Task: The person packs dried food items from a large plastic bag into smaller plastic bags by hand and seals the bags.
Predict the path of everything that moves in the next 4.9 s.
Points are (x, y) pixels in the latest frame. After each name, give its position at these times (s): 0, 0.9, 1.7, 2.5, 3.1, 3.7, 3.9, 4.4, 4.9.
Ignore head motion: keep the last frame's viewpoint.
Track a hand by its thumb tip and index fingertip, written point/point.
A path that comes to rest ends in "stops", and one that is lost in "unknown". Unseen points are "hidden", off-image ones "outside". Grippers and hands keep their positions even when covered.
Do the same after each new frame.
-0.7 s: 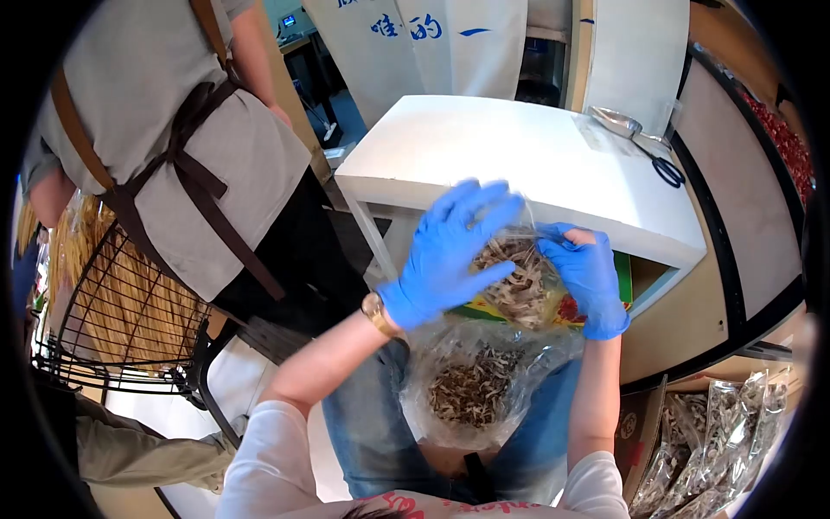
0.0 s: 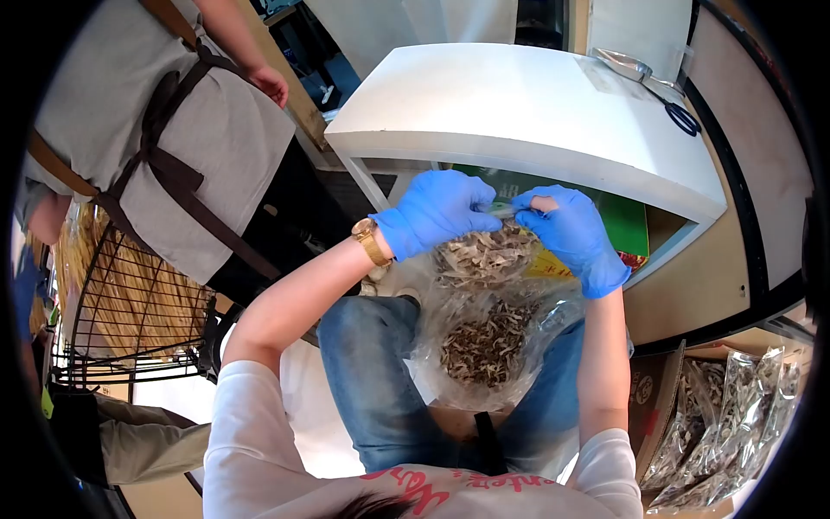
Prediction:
small clear plastic bag of dried mushrooms: (485, 249) (492, 252) (504, 250) (488, 243) (497, 245) (499, 244) (501, 250) (508, 265) (554, 259)
left hand: (493, 228)/(476, 212) (494, 217)/(488, 207) (480, 221)/(475, 213) (472, 218)/(474, 207) (488, 219)/(479, 211) (496, 218)/(490, 208) (505, 221)/(499, 212) (509, 237)/(501, 236) (525, 240)/(524, 237)
right hand: (523, 219)/(523, 209) (523, 220)/(527, 214) (521, 231)/(522, 228) (511, 222)/(517, 220) (523, 222)/(527, 219) (529, 211)/(528, 205) (518, 218)/(520, 213) (539, 242)/(537, 236) (596, 250)/(591, 237)

